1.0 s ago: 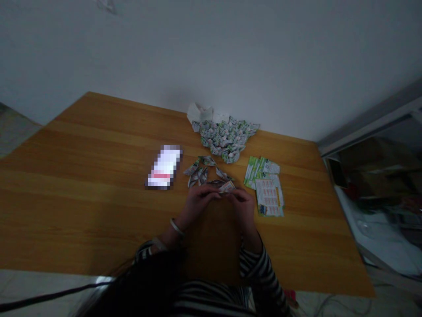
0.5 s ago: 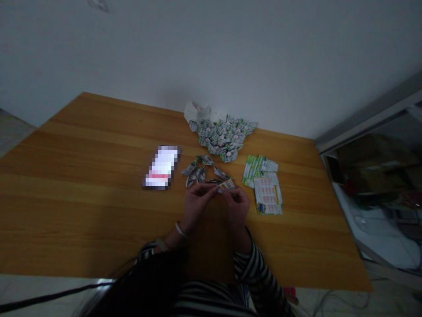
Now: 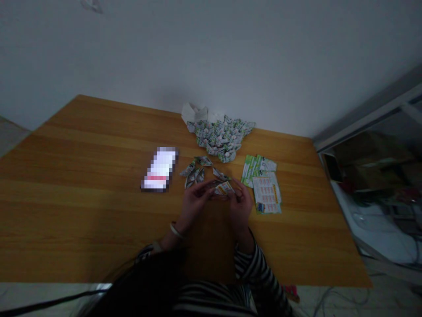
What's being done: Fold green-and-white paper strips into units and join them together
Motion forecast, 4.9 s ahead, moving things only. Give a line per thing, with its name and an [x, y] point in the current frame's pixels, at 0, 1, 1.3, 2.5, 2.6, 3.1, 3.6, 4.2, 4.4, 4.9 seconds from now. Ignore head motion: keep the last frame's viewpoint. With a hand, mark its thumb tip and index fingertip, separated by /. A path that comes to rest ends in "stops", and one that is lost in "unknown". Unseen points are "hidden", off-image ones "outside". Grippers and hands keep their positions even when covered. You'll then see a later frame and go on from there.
green-and-white folded paper piece: [224, 188] [227, 185] [224, 184] [225, 198] [224, 200] [214, 202] [227, 192] [223, 193] [224, 190] [222, 186]
left hand: [217, 190]/[216, 182] [223, 196]/[228, 187] [222, 196]/[228, 192] [219, 197]/[223, 197] [219, 198]/[223, 197] [214, 189]/[212, 186] [220, 200]/[222, 193] [214, 197]/[217, 195] [215, 195]/[217, 194] [216, 188]/[211, 188]
right hand: [230, 190]/[233, 180] [224, 190]/[223, 177] [222, 191]/[225, 176] [224, 195]/[229, 189] [224, 196]/[230, 185] [216, 208]/[213, 195] [231, 198]/[227, 192] [229, 199]/[227, 197] [231, 196]/[229, 195] [230, 187]/[236, 193]

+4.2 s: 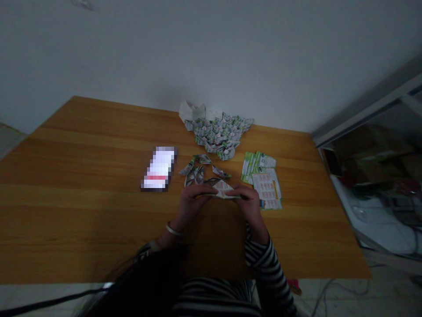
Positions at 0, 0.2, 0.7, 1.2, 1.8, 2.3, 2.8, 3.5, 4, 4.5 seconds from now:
green-and-white folded paper piece: [223, 190] [223, 188] [222, 183] [221, 183] [220, 186] [222, 192] [218, 183] [220, 187] [218, 180] [217, 182]
left hand: [214, 194]/[217, 193] [215, 193]/[217, 191] [215, 186]/[211, 186] [212, 185]/[210, 176] [216, 188]/[219, 185] [222, 197]/[217, 184] [214, 190]/[207, 174] [213, 192]/[213, 188] [210, 184]/[208, 178] [209, 185]/[206, 175]
right hand: [229, 196]/[227, 194] [231, 193]/[228, 192] [229, 184]/[235, 190] [232, 182]/[233, 181] [228, 187]/[226, 183] [225, 188]/[228, 179] [224, 191]/[220, 186] [228, 194]/[224, 190] [230, 186]/[229, 183] [228, 190]/[227, 189]

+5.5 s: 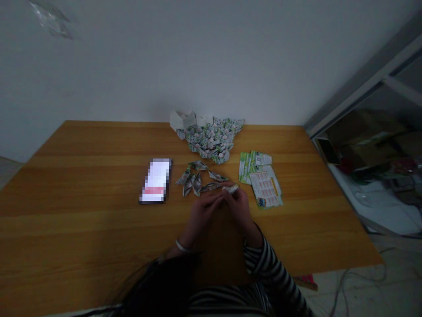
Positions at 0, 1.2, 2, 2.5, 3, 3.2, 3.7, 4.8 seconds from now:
green-and-white folded paper piece: [230, 190] [224, 189] [215, 192] [220, 198] [220, 196] [220, 197] [209, 194] [216, 196]
left hand: [223, 200]/[228, 195] [221, 202]/[227, 192] [214, 197]/[219, 189] [214, 205]/[219, 187] [219, 204]/[221, 186] [217, 195]/[222, 185] [207, 191]/[206, 182] [210, 189]/[215, 183]
right hand: [223, 191]/[221, 186] [222, 194]/[220, 177] [217, 198]/[216, 181] [221, 203]/[218, 184] [223, 198]/[220, 187] [223, 199]/[218, 195] [218, 197]/[212, 187] [219, 197]/[216, 189]

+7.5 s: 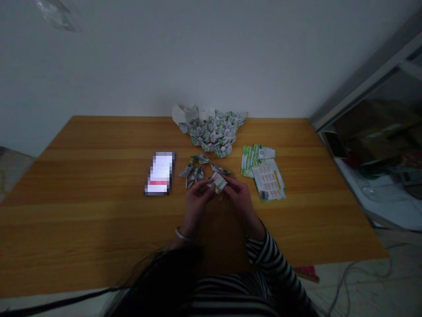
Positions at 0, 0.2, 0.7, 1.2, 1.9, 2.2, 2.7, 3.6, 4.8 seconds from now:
green-and-white folded paper piece: [218, 182] [219, 182] [219, 184] [219, 184] [214, 180] [208, 181] [215, 181] [219, 181] [226, 191]
left hand: [216, 188]/[213, 181] [218, 188]/[215, 183] [219, 188]/[212, 186] [221, 190]/[214, 186] [214, 183]/[218, 180] [209, 180]/[211, 175] [212, 180]/[215, 173] [217, 192]/[219, 181] [222, 195]/[226, 183]
right hand: [222, 187]/[218, 175] [222, 186]/[218, 181] [223, 184]/[218, 176] [227, 180]/[222, 189] [219, 188]/[213, 179] [218, 192]/[217, 173] [221, 187]/[224, 170] [222, 189]/[223, 175] [229, 181]/[219, 175]

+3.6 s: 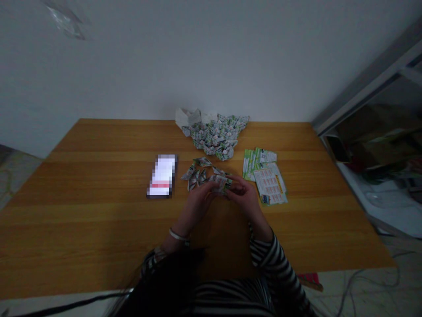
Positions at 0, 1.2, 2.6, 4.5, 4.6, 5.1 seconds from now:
green-and-white folded paper piece: [221, 184] [227, 194] [224, 190] [215, 186] [217, 186] [222, 191]
left hand: [219, 195]/[221, 184] [223, 198]/[228, 187] [218, 192]/[219, 188] [210, 186]/[221, 184] [211, 186]/[222, 184] [218, 195]/[222, 187]
right hand: [224, 193]/[225, 178] [231, 184]/[221, 179] [229, 188]/[227, 189] [218, 199]/[214, 184] [219, 198]/[213, 187] [230, 191]/[224, 188]

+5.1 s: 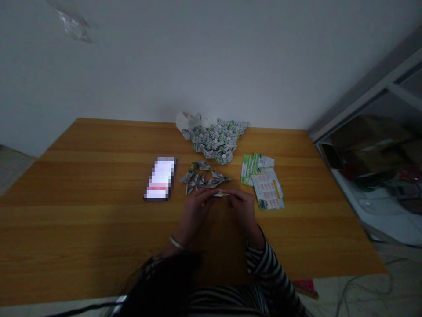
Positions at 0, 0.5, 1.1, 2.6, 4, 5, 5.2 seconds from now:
left hand: [217, 199]/[221, 191] [216, 199]/[218, 192] [219, 193]/[216, 191] [217, 196]/[221, 187] [218, 192]/[220, 190] stops
right hand: [229, 195]/[222, 192] [225, 197]/[223, 194] [226, 191]/[232, 194] [227, 193]/[223, 192] [220, 193]/[217, 191] [230, 190]/[228, 192] [236, 188]/[233, 189]

